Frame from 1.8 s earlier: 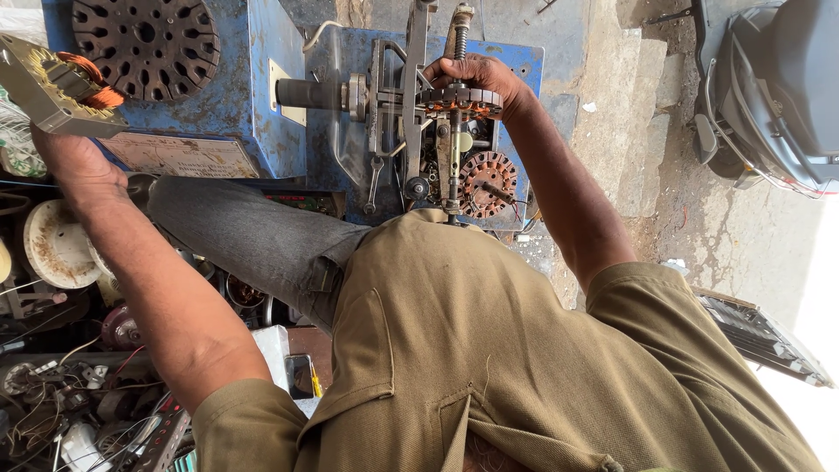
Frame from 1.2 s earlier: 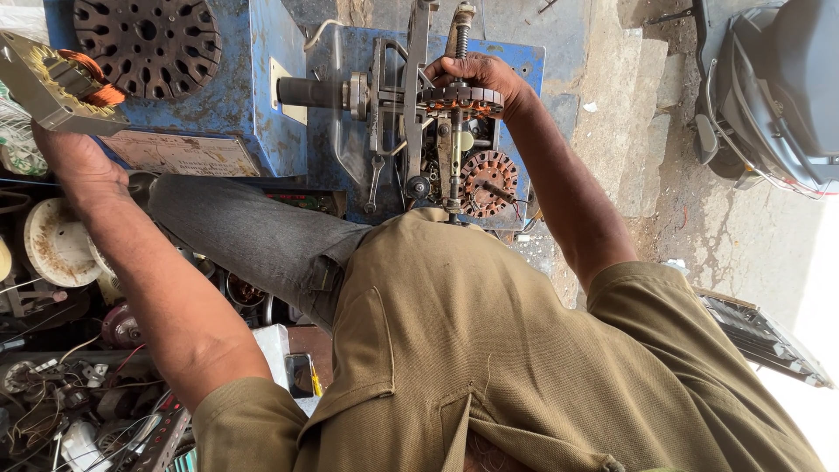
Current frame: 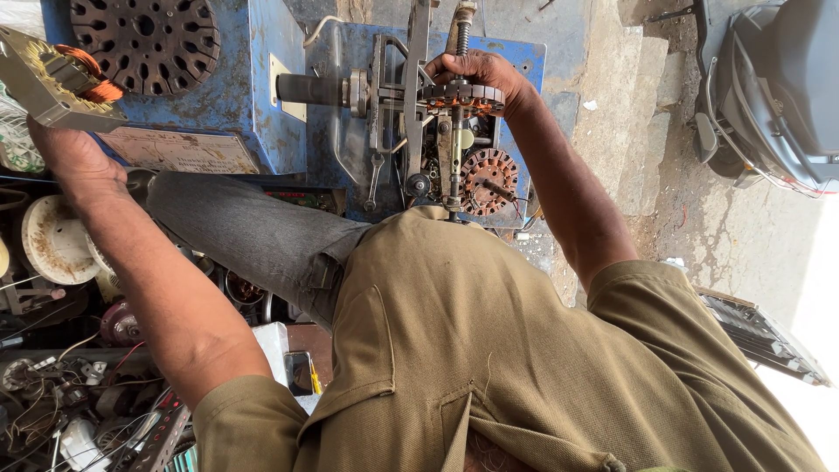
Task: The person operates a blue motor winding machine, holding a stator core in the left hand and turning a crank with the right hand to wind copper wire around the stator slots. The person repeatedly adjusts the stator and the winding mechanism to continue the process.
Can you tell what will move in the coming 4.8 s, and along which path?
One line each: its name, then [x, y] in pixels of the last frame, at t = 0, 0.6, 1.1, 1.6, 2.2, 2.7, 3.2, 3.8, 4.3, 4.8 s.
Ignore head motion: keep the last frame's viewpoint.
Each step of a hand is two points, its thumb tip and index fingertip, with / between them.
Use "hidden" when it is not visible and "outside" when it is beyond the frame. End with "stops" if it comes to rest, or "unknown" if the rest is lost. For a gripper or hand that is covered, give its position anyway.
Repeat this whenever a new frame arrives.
round stator with copper windings on a shaft: [463, 97] [462, 97] [462, 97] [463, 97] [464, 97] [468, 96] [475, 99] [481, 101] stops
left hand: [58, 92]/[53, 74] [57, 93]/[53, 75] [57, 92]/[56, 75] [56, 91]/[52, 75] [56, 89]/[59, 73] [46, 123]/[34, 100] [361, 162]/[356, 152] [450, 127]/[435, 127] [464, 108]/[451, 111] [455, 76]/[448, 82]
right hand: [447, 57]/[428, 74] [446, 56]/[428, 75] [447, 56]/[428, 74] [448, 57]/[429, 72] [470, 45]/[454, 51] [444, 130]/[463, 80] [476, 100]/[483, 67] [455, 112]/[456, 70] [458, 113]/[460, 69] [464, 112]/[471, 72]

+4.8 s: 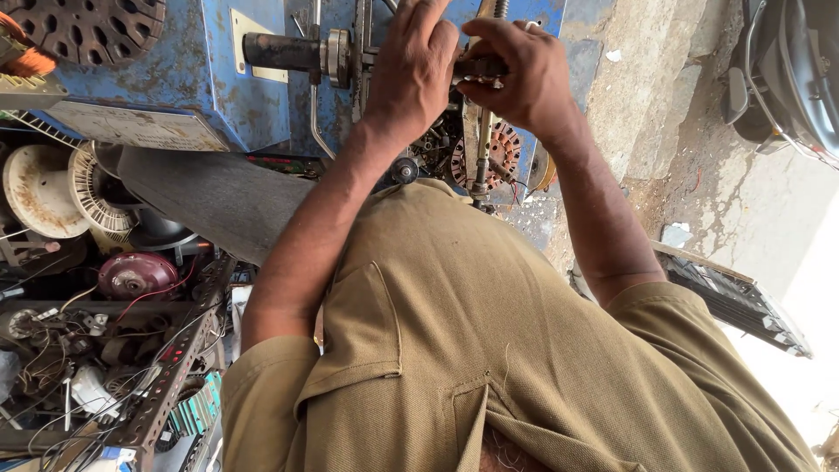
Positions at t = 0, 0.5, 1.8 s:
left hand: [453, 37]/[445, 44] [455, 23]/[458, 8] [470, 129]/[464, 132]
right hand: [462, 80]/[471, 34] [477, 75]/[477, 25] [543, 79]/[523, 53]

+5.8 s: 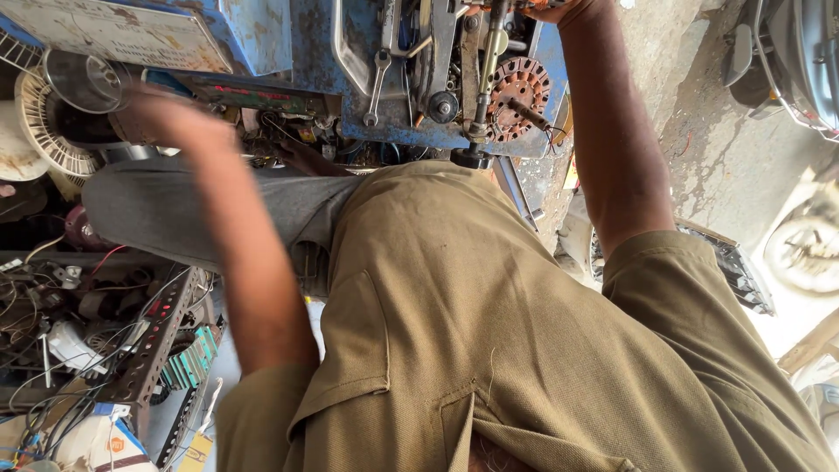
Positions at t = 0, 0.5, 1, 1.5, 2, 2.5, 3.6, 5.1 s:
left hand: [179, 66]/[156, 57] outside outside outside outside outside outside outside

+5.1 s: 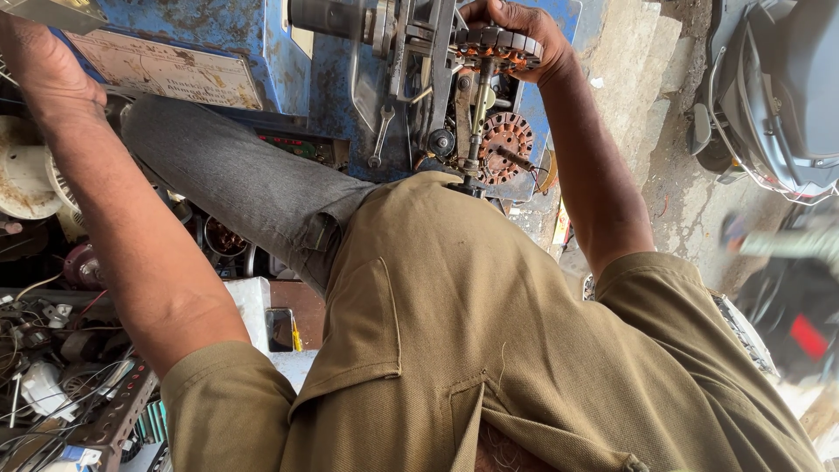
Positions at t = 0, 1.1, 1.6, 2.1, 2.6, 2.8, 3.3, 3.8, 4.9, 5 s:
left hand: outside outside outside outside outside outside outside outside outside/[45, 5] outside/[41, 4]

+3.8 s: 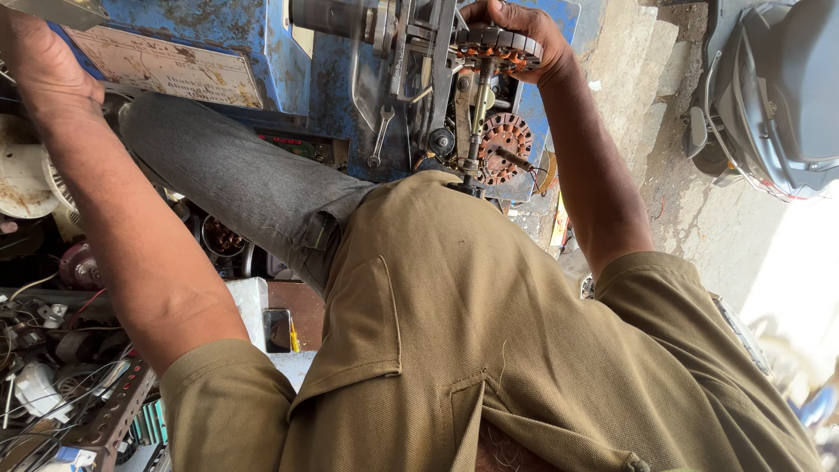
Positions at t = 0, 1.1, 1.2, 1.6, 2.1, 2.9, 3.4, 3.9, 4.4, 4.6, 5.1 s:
left hand: outside outside/[44, 3] outside/[40, 1] outside/[35, 2] outside/[32, 0] outside outside outside outside [46, 4]/outside outside

